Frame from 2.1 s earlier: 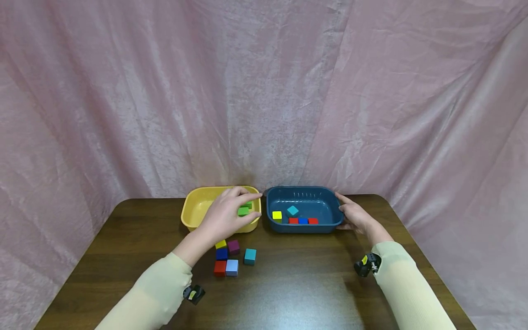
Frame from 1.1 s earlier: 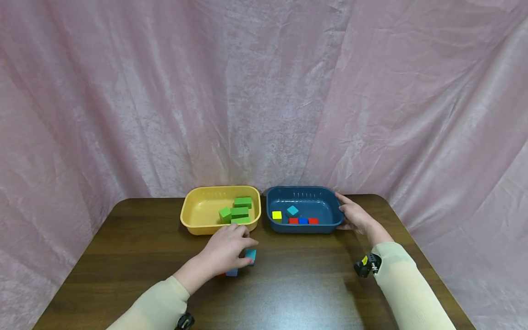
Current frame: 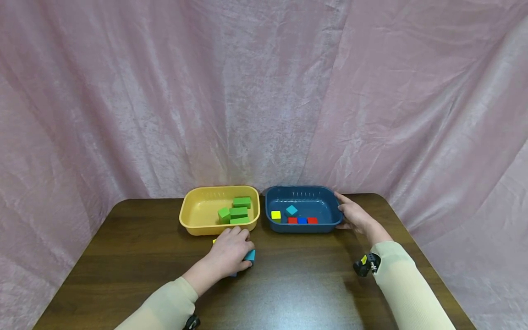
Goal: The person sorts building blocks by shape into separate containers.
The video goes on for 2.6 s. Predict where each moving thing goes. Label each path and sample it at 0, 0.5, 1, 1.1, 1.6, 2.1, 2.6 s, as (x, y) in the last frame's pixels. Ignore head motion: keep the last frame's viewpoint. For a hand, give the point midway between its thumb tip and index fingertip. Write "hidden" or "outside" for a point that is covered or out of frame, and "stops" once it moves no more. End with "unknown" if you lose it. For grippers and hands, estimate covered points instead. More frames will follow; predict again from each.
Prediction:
teal cube: (250, 256) (253, 256) (257, 255) (258, 255) (264, 246) (270, 234) (277, 220)
left hand: (250, 257) (253, 257) (258, 255) (259, 254) (264, 246) (270, 234) (277, 221)

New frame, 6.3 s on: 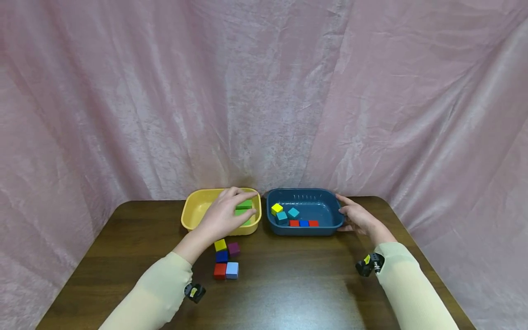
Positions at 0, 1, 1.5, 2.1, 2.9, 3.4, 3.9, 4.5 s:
left hand: (255, 203) (221, 238) (216, 256) (217, 269) (217, 274) (217, 274) (215, 274) (217, 267)

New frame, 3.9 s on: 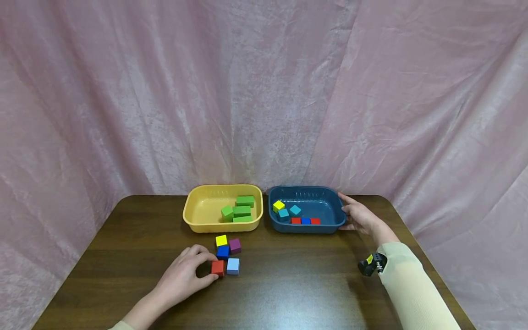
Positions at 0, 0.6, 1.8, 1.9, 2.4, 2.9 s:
red cube: (218, 269) (220, 262) (249, 236) (251, 233) (263, 216) (273, 202)
left hand: (216, 269) (219, 262) (247, 239) (249, 236) (260, 218) (270, 204)

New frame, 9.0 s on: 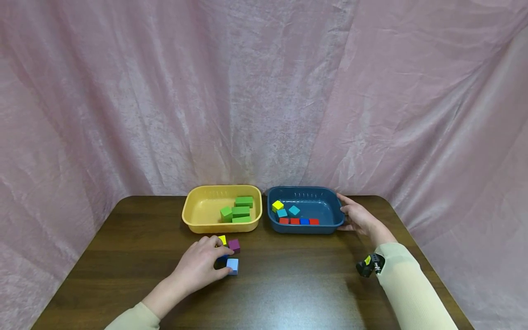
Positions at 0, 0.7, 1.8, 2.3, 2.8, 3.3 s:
light blue cube: (233, 267) (232, 266) (237, 254) (243, 241) (254, 228) (270, 216)
left hand: (230, 262) (228, 266) (233, 254) (238, 243) (249, 230) (266, 217)

